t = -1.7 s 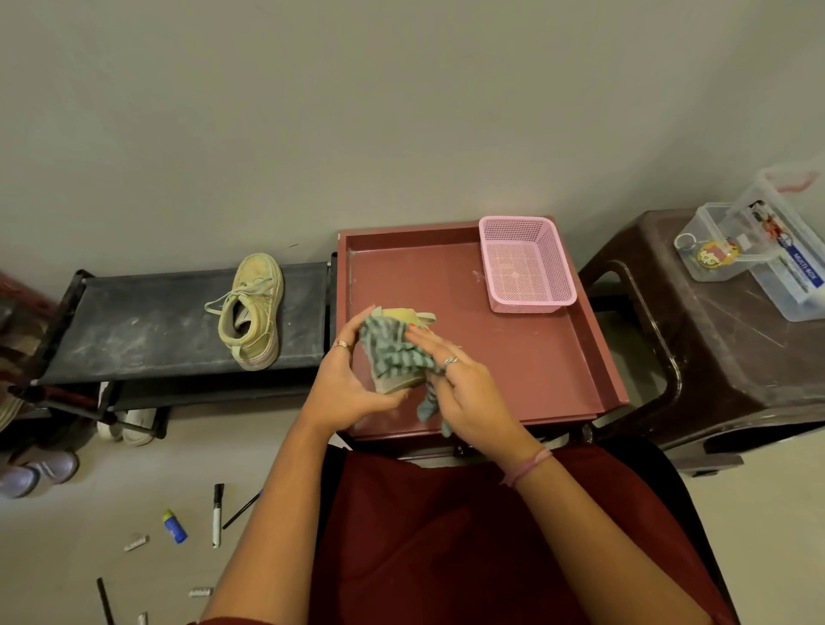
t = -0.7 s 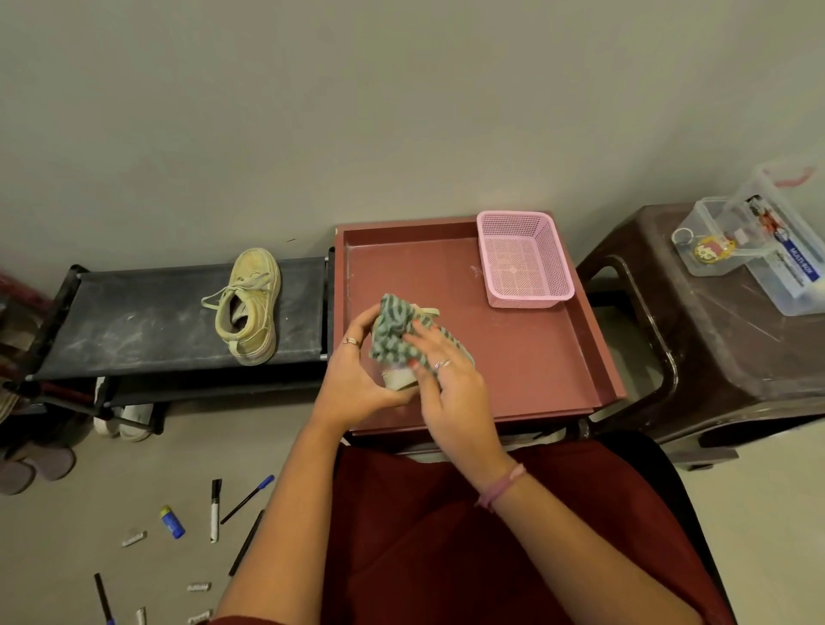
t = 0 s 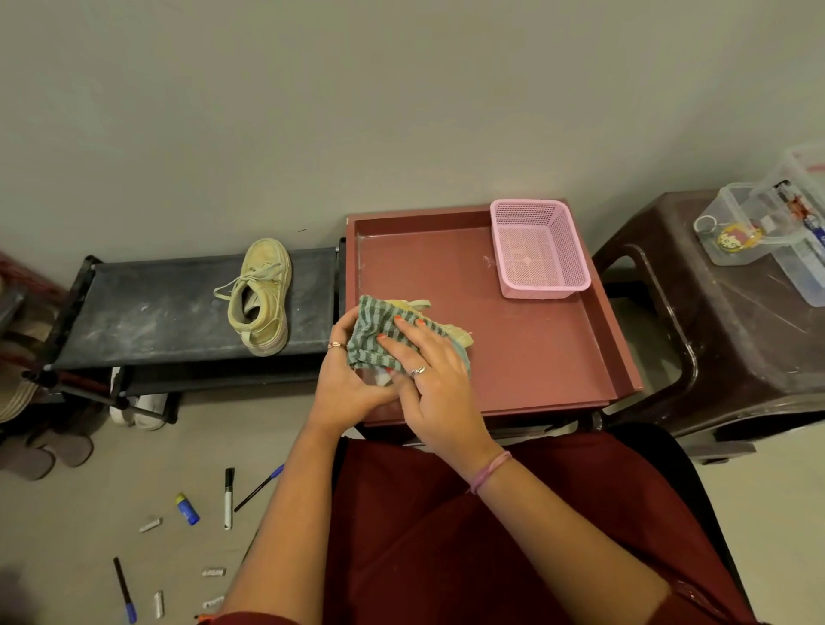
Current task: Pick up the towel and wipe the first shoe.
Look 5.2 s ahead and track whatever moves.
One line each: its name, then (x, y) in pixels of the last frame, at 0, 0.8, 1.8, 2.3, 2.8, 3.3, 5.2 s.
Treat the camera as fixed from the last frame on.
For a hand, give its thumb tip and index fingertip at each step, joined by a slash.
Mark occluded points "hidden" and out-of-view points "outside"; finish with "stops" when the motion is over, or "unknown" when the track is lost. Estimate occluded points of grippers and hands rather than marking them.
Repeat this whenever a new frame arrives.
yellow high-top sneaker: (410, 332) (436, 332) (433, 340) (429, 343) (423, 354) (424, 351) hidden
green striped towel: (393, 338) (424, 360) (415, 359) (408, 357) (448, 318) (438, 317) (392, 393)
left hand: (411, 387)/(374, 317) (448, 388)/(400, 327) (440, 393)/(395, 338) stops
right hand: (399, 366)/(385, 335) (442, 386)/(419, 352) (427, 377)/(411, 351) (424, 381)/(412, 356) (463, 334)/(458, 316) (460, 328)/(455, 329) (400, 426)/(382, 396)

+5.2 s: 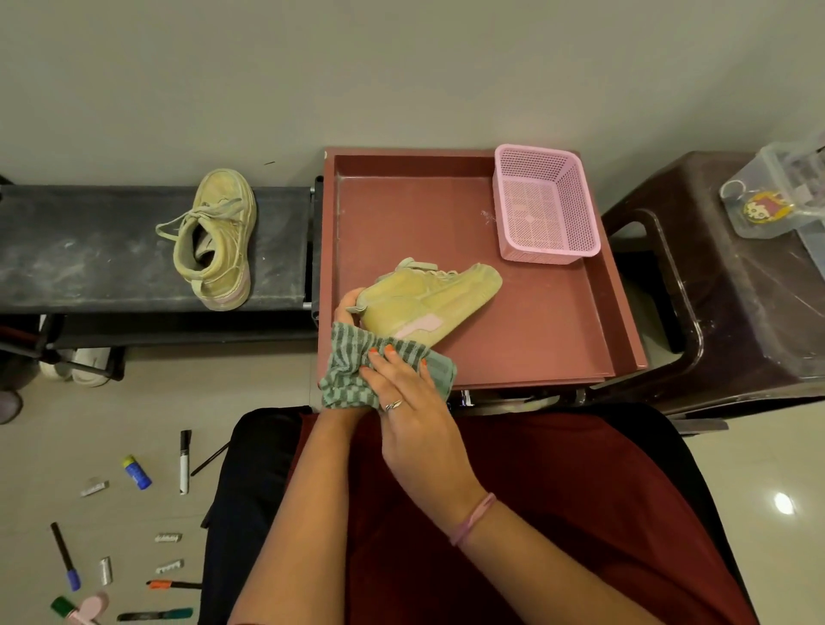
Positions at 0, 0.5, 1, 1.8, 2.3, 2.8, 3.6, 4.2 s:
green striped towel: (376, 366) (377, 352) (394, 289) (453, 289) (452, 291) (465, 297) (461, 291) (408, 313)
right hand: (385, 405)/(363, 370) (401, 370)/(377, 340) (431, 306)/(410, 288) (481, 325)/(469, 287) (482, 321)/(469, 285) (489, 337)/(473, 298) (483, 336)/(465, 288) (429, 340)/(414, 308)

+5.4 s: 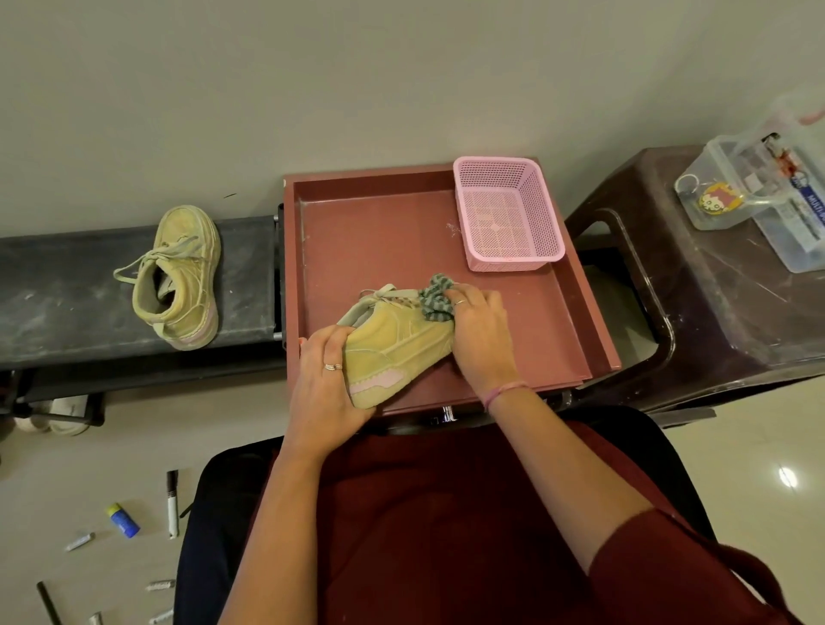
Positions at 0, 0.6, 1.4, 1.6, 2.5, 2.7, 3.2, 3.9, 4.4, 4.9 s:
green striped towel: (440, 300) (451, 306) (456, 315) (457, 315) (417, 308) (399, 314) (444, 309) (438, 318) (471, 326) (480, 318)
left hand: (384, 393)/(350, 327) (369, 400)/(336, 328) (352, 379)/(326, 309) (363, 379)/(346, 308) (371, 368)/(360, 317) (373, 368)/(359, 317) (372, 365)/(362, 315) (370, 369)/(363, 316) stops
right hand: (467, 317)/(453, 290) (477, 331)/(458, 299) (481, 342)/(464, 305) (478, 341)/(468, 306) (436, 320)/(420, 295) (435, 325)/(417, 300) (472, 336)/(462, 322) (461, 352)/(454, 322) (483, 363)/(473, 317) (496, 309)/(481, 285)

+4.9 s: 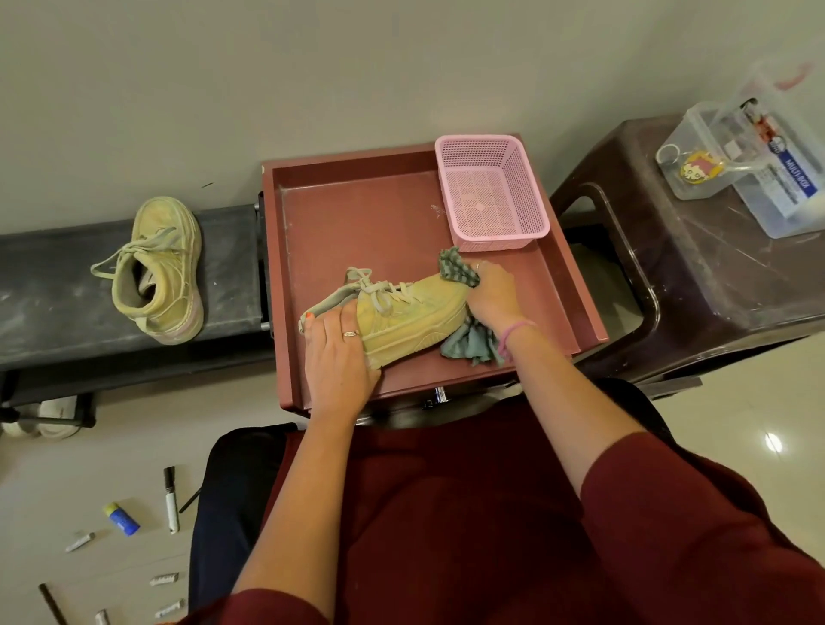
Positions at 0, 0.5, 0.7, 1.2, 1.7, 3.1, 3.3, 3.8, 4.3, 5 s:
yellow high-top sneaker: (392, 321) (388, 331) (388, 330) (384, 335) (387, 328) (388, 331) (390, 332) (386, 329) (384, 328) (407, 300)
green striped towel: (464, 299) (437, 289) (420, 301) (432, 309) (453, 312) (449, 297) (442, 290) (447, 297) (466, 300) (496, 270)
left hand: (362, 358)/(349, 303) (364, 360)/(354, 308) (367, 359)/(356, 309) (363, 360)/(354, 312) (359, 358)/(352, 307) (369, 355)/(353, 309) (366, 361)/(355, 310) (364, 359)/(352, 310) (368, 366)/(344, 309) (386, 352)/(358, 281)
right hand: (479, 289)/(464, 267) (459, 309)/(451, 281) (446, 314)/(428, 292) (465, 338)/(443, 303) (472, 329)/(465, 295) (446, 317)/(426, 289) (474, 302)/(453, 273) (466, 322)/(433, 295) (464, 316)/(446, 288) (454, 315)/(481, 249)

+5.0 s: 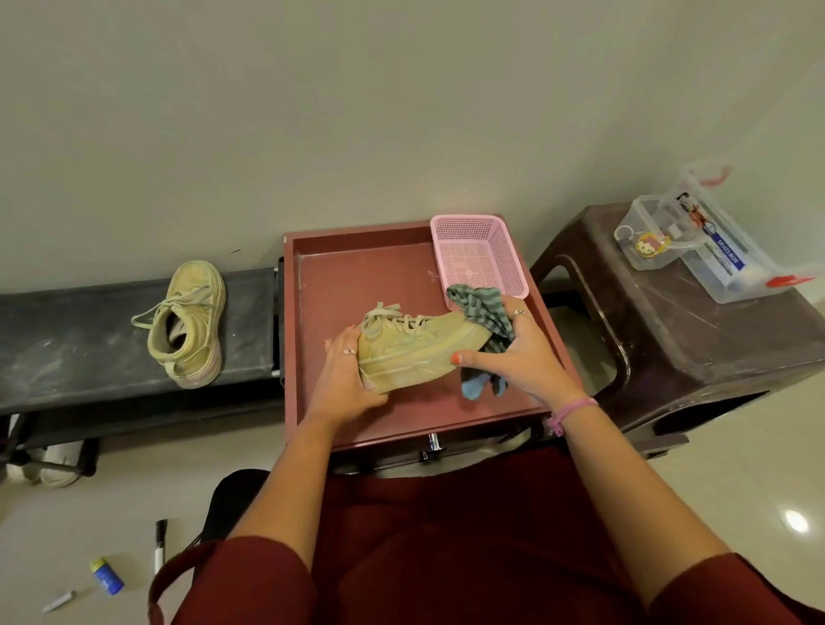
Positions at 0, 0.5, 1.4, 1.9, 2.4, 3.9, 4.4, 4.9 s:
yellow high-top sneaker: (410, 348) (399, 353) (382, 360) (354, 371) (373, 364) (361, 369) (353, 366) (350, 374)
green striped towel: (486, 323) (466, 318) (432, 340) (384, 349) (414, 347) (373, 352) (374, 342) (372, 354)
left hand: (389, 396)/(367, 332) (462, 385)/(410, 312) (391, 381)/(379, 344) (369, 389)/(360, 351) (373, 396)/(359, 357) (338, 408)/(331, 375) (311, 386)/(279, 352) (326, 401)/(293, 362)
right hand: (450, 361)/(473, 305) (439, 343)/(457, 300) (435, 317)/(421, 324) (384, 387)/(358, 356) (419, 333)/(403, 334) (366, 365)/(362, 353) (361, 357)/(369, 334) (371, 375)/(364, 346)

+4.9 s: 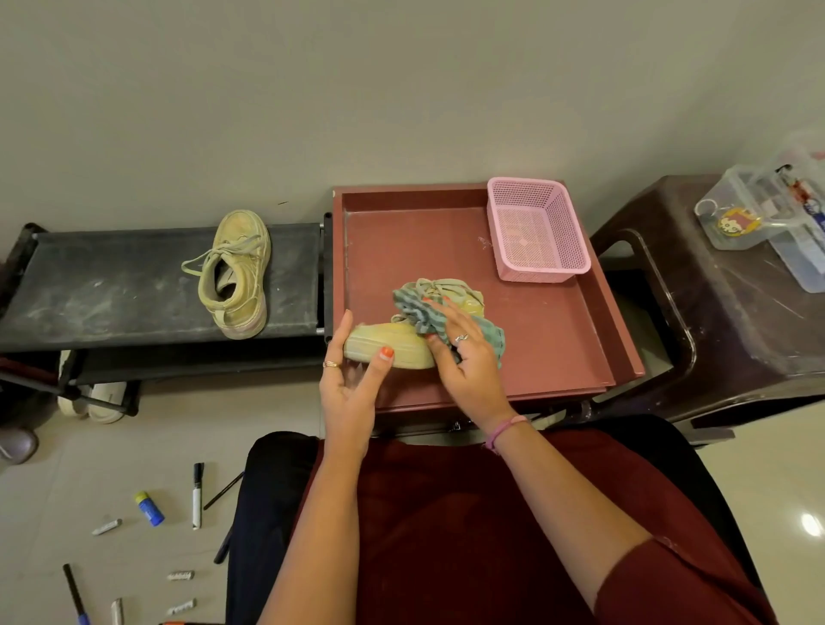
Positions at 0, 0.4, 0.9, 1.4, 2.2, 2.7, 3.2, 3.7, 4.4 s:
green striped towel: (436, 314) (453, 292) (454, 304) (449, 301) (443, 315) (447, 300) (431, 311) (425, 339) (447, 339)
left hand: (391, 356)/(357, 314) (395, 353)/(360, 313) (388, 353)/(353, 315) (393, 355)/(359, 316) (387, 352)/(352, 314) (392, 356)/(351, 315) (402, 365)/(355, 316) (394, 360)/(346, 317) (379, 349)/(332, 322)
right hand: (433, 335)/(428, 305) (460, 312)/(460, 292) (462, 324)/(458, 296) (475, 319)/(456, 292) (470, 326)/(449, 298) (471, 314)/(456, 297) (453, 320)/(440, 293) (452, 363)/(440, 321) (454, 361)/(454, 325)

